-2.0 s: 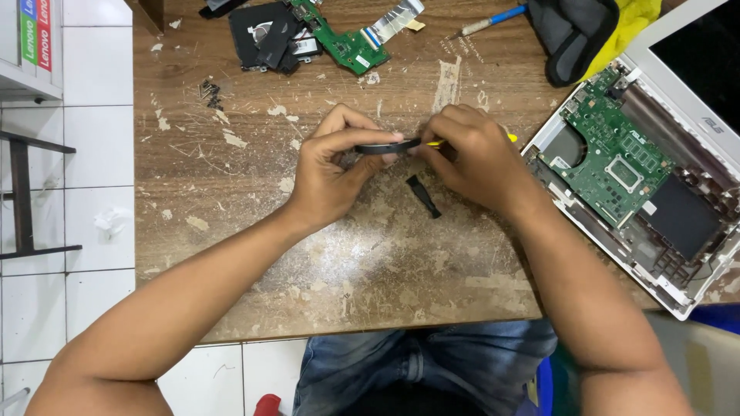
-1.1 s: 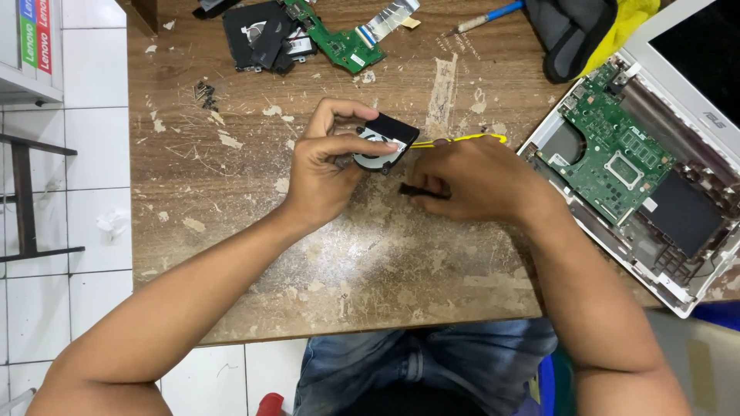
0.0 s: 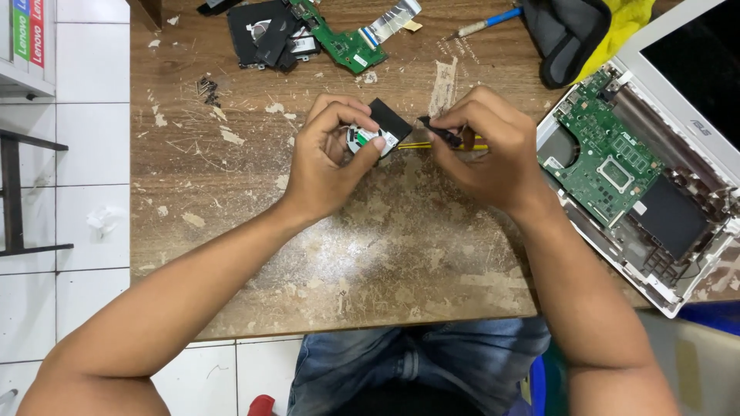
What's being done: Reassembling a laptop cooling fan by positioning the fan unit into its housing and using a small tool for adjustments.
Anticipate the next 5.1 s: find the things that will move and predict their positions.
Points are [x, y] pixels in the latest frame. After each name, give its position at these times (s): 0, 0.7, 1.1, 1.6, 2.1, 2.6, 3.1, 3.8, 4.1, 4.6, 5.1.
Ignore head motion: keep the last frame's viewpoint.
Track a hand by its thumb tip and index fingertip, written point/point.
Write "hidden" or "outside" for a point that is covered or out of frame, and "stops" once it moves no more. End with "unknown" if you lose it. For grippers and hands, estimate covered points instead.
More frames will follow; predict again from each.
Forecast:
black and silver laptop cooling fan: [378, 131] [382, 137] [383, 143] [384, 152] [393, 163] [395, 162] [395, 156] [398, 163] [397, 161] [400, 163] [403, 170]
black tape strip: [441, 132] [429, 126] [416, 146] [420, 153] [422, 141] [433, 131] [431, 123] [433, 128] [432, 126] [434, 123] [429, 131]
left hand: [379, 139]/[372, 126] [377, 137]/[352, 96] [388, 146]/[375, 118] [390, 156]/[393, 125] [395, 170]/[395, 147] [395, 167]/[393, 137] [398, 160]/[401, 144] [397, 165]/[403, 152] [396, 163]/[400, 151] [398, 164]/[400, 151] [403, 170]/[406, 156]
right hand: [428, 129]/[433, 126] [431, 139]/[422, 105] [417, 151]/[409, 144] [411, 155]/[401, 150] [408, 140]/[402, 138] [417, 132]/[414, 126] [420, 124]/[413, 121] [421, 131]/[412, 131] [423, 129]/[413, 129] [424, 125]/[414, 126] [411, 128]/[407, 121]

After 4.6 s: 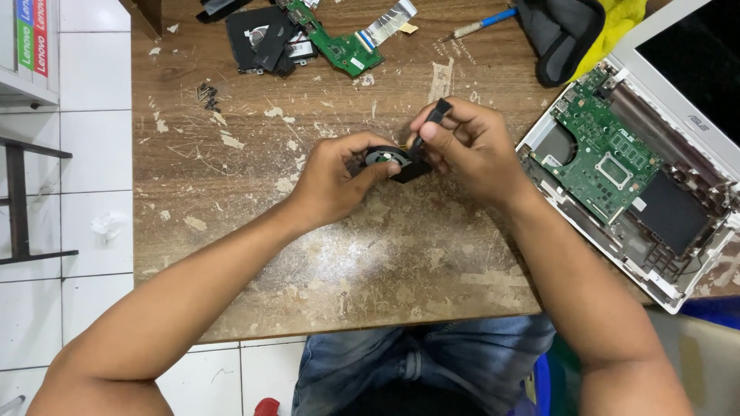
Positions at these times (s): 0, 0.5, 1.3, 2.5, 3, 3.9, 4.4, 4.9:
left hand: [396, 165]/[398, 152] [401, 171]/[404, 157] [398, 168]/[396, 154] [401, 169]/[398, 153] [401, 173]/[400, 158] [402, 174]/[399, 158] [402, 162]/[398, 149] [404, 180]/[401, 164]
right hand: [421, 126]/[411, 127] [408, 130]/[404, 122] [422, 131]/[419, 126] [429, 123]/[422, 116] [418, 139]/[411, 132] [419, 141]/[412, 135] [422, 135]/[415, 130] [422, 135]/[416, 125]

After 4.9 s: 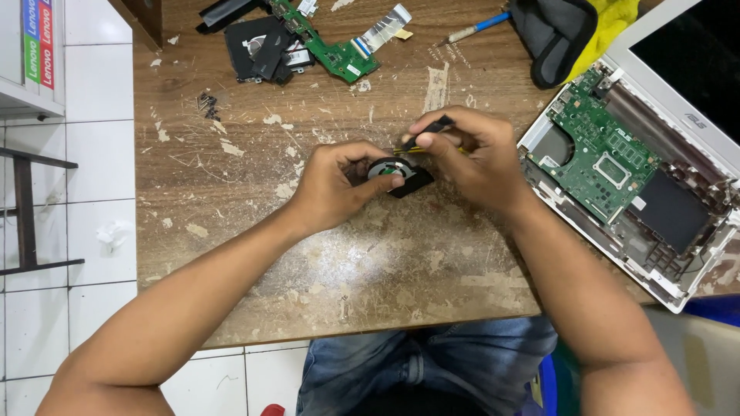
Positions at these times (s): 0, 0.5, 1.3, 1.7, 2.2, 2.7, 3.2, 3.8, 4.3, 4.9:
black and silver laptop cooling fan: [398, 177] [397, 172] [394, 170] [388, 168] [389, 170] [395, 179] [384, 162] stops
left hand: [400, 183]/[397, 168] [398, 179]/[396, 165] [397, 175]/[392, 160] [392, 166]/[389, 154] [395, 169]/[387, 156] [399, 181]/[397, 164] [387, 154]/[382, 139] [386, 156]/[380, 142] [382, 154]/[375, 142] [393, 160]/[381, 149]

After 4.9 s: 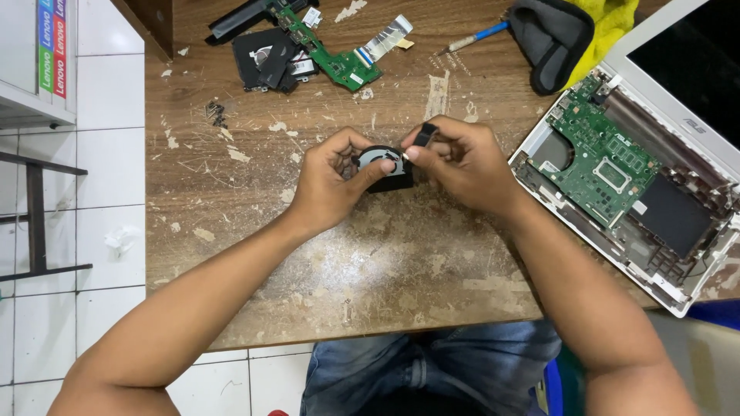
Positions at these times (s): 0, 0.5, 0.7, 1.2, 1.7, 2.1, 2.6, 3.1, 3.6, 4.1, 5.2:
black and silver laptop cooling fan: [384, 168] [380, 164] [381, 167] [373, 161] [373, 156] [377, 162] [392, 185] [392, 189] [392, 188] [385, 173] [384, 171]
black tape strip: [422, 139] [426, 136] [422, 143] [424, 141] [424, 152] [425, 157] [424, 148] [426, 149] stops
left hand: [394, 165]/[382, 154] [384, 156]/[375, 140] [386, 158]/[379, 143] [382, 156]/[376, 129] [378, 153]/[376, 133] [386, 161]/[384, 141] [400, 191]/[401, 167] [399, 195]/[402, 176] [401, 191]/[401, 178] [397, 181]/[395, 167] [400, 177]/[396, 165]
right hand: [410, 152]/[404, 145] [410, 150]/[407, 144] [400, 162]/[398, 154] [408, 156]/[406, 150] [405, 162]/[404, 152] [405, 167]/[404, 156] [408, 153]/[408, 142] [404, 156]/[403, 146] [405, 158]/[405, 151] [412, 155]/[412, 147] [405, 156]/[407, 149]

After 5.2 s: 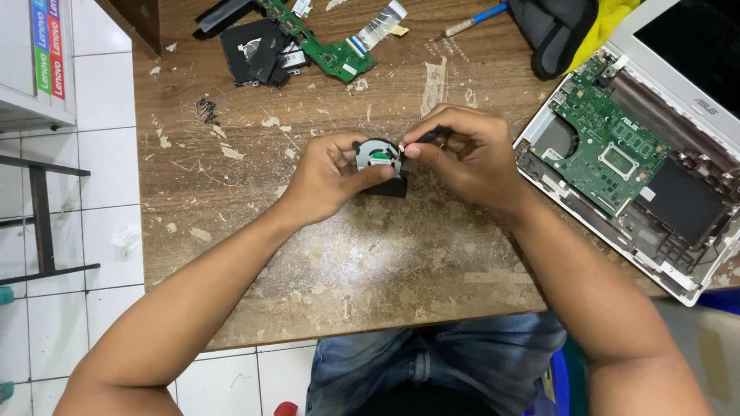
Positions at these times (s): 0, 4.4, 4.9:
black and silver laptop cooling fan: [380, 166] [391, 177] [391, 180]
right hand: [401, 150]/[403, 142] [416, 169]/[415, 158] [418, 171]/[414, 160]

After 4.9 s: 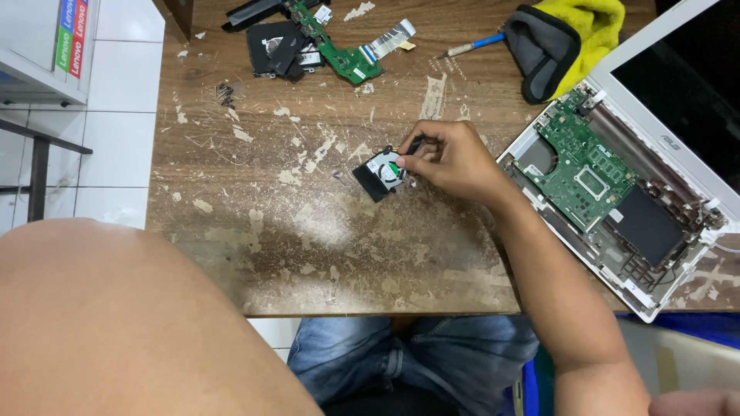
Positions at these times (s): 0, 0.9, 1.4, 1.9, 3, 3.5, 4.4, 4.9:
black and silver laptop cooling fan: [380, 174] [371, 161] [384, 168] [378, 163] [383, 171] [380, 155] [388, 166] [389, 164]
black tape strip: [413, 147] [418, 143] [424, 139] [423, 134] [429, 140] [418, 148] stops
right hand: [406, 169]/[403, 159] [413, 174]/[417, 164] [405, 160]/[407, 146] [404, 155]/[406, 142] [399, 151]/[399, 145] [392, 164]/[390, 150] [395, 166]/[397, 156] [397, 166]/[396, 155]

